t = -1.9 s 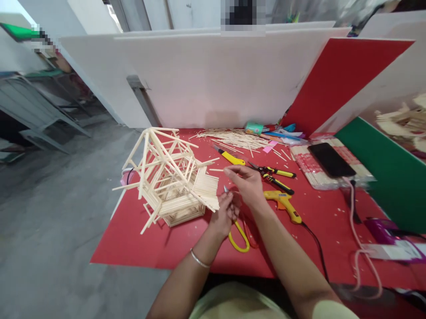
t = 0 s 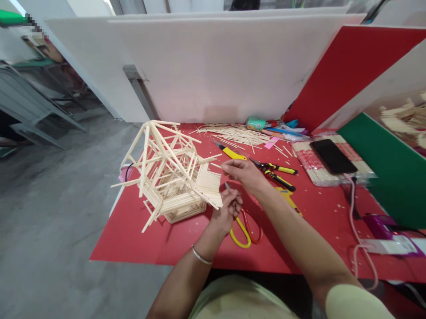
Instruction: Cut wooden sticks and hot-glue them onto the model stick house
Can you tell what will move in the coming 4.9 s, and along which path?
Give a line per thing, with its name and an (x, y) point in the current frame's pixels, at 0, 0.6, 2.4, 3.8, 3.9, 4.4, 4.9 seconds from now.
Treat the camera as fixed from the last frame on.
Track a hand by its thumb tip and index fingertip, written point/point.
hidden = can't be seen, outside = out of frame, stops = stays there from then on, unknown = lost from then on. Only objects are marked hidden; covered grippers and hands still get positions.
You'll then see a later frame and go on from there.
yellow hot glue gun: (288, 198) (288, 198) (286, 192) (214, 183) (214, 183) (218, 181) (221, 180)
short wooden stick: (217, 166) (251, 212) (193, 209) (191, 204) stops
left hand: (236, 191)/(237, 195) (253, 213)/(251, 211) (194, 209)/(195, 213) stops
right hand: (224, 170)/(224, 170) (260, 220)/(255, 216) (278, 218)/(286, 211) (224, 192)/(218, 179) (223, 191)/(219, 179) (228, 191)/(221, 176) (229, 191)/(226, 175)

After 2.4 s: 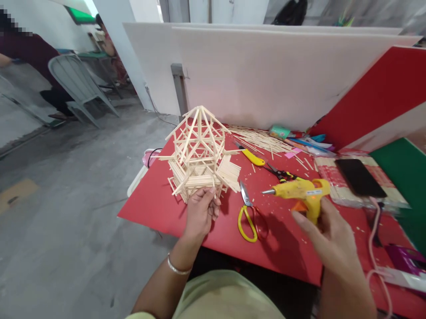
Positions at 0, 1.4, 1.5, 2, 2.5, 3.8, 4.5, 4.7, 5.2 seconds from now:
yellow hot glue gun: (305, 192) (241, 169) (241, 169) (245, 169) (248, 168) (266, 157) (243, 167) (247, 166) (254, 167)
right hand: (292, 212)/(302, 209) (248, 176)/(246, 163) (247, 175)/(246, 164) (251, 177)/(248, 162) (252, 177)/(253, 162) (262, 168)/(274, 160) (249, 176)/(251, 164) (250, 176)/(253, 162) (256, 178)/(261, 167)

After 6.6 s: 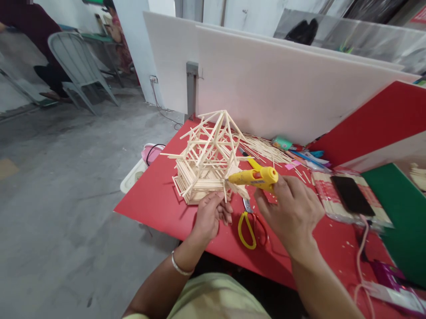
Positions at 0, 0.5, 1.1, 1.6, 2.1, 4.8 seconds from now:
yellow hot glue gun: (258, 177) (260, 177) (310, 229) (307, 235) stops
bunch of wooden sticks: hidden hidden (264, 153) (264, 153) hidden (282, 182)
left hand: (224, 193)/(228, 200) (222, 194)/(227, 200) (260, 217)/(257, 222) (268, 191)/(263, 189) (263, 189)/(259, 190) unknown
right hand: (263, 186)/(271, 174) (267, 189)/(275, 180) (310, 239)/(315, 238) (297, 180)/(293, 180) unknown

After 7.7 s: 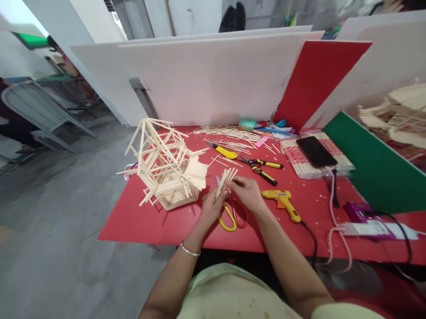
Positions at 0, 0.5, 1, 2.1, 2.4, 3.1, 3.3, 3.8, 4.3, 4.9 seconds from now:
black and yellow snips: (258, 166) (258, 166) (258, 166) (254, 167) (255, 166) (247, 181) (232, 192) (225, 199) (218, 205) (219, 204)
bunch of wooden sticks: (226, 180) (224, 173) (221, 166) stops
long wooden stick: (232, 178) (262, 182) (245, 193) (184, 213) (180, 225) (183, 221) (182, 221) (185, 220) stops
right hand: (227, 181)/(227, 187) (272, 168)/(264, 164) (251, 177)/(247, 173) (259, 178)/(263, 163) (262, 174)/(266, 165) (244, 193)/(241, 187) (232, 205)/(229, 196) (225, 213)/(220, 206) (214, 220)/(208, 209) (216, 221)/(210, 209)

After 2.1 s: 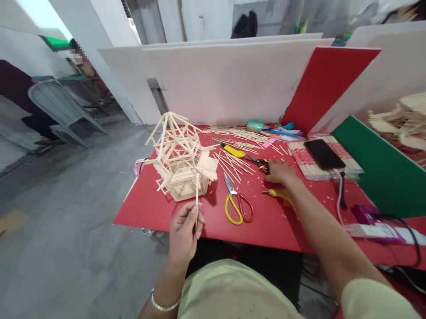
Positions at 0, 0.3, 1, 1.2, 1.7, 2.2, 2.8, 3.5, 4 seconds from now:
black and yellow snips: (262, 165) (265, 165) (262, 175) (248, 184) (239, 192) (231, 197) stops
long wooden stick: (197, 200) (193, 211) (195, 208) (194, 208) (197, 207) stops
left hand: (198, 208)/(201, 205) (192, 203)/(196, 202) (195, 195)/(197, 196) (193, 194)/(197, 194) (197, 192)/(199, 194) (197, 190)/(198, 193) (198, 189)/(198, 194) stops
right hand: (266, 177)/(270, 163) (269, 173)/(273, 165) (252, 187)/(250, 182) (241, 197)/(238, 190) (234, 205)/(229, 199) (223, 211)/(217, 201) stops

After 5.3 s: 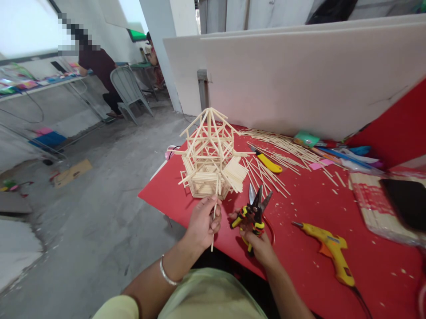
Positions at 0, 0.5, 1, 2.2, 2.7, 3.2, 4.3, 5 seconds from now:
black and yellow snips: (254, 214) (254, 214) (254, 214) (250, 235) (270, 252) (270, 248) (264, 244) (263, 243)
long wooden stick: (215, 214) (214, 213) (214, 214) (226, 203) (252, 213) (267, 228) (211, 211) (213, 213)
left hand: (218, 195)/(219, 203) (219, 195)/(219, 203) (218, 195)/(219, 203) (224, 214)/(227, 220) (246, 223)/(249, 230) (255, 237)/(261, 243) (215, 195)/(216, 202) (217, 196)/(218, 203)
right hand: (240, 229)/(237, 213) (240, 230)/(237, 213) (240, 230)/(237, 213) (254, 255)/(249, 223) (275, 272)/(273, 237) (274, 267)/(271, 235) (265, 259)/(265, 231) (266, 259)/(264, 231)

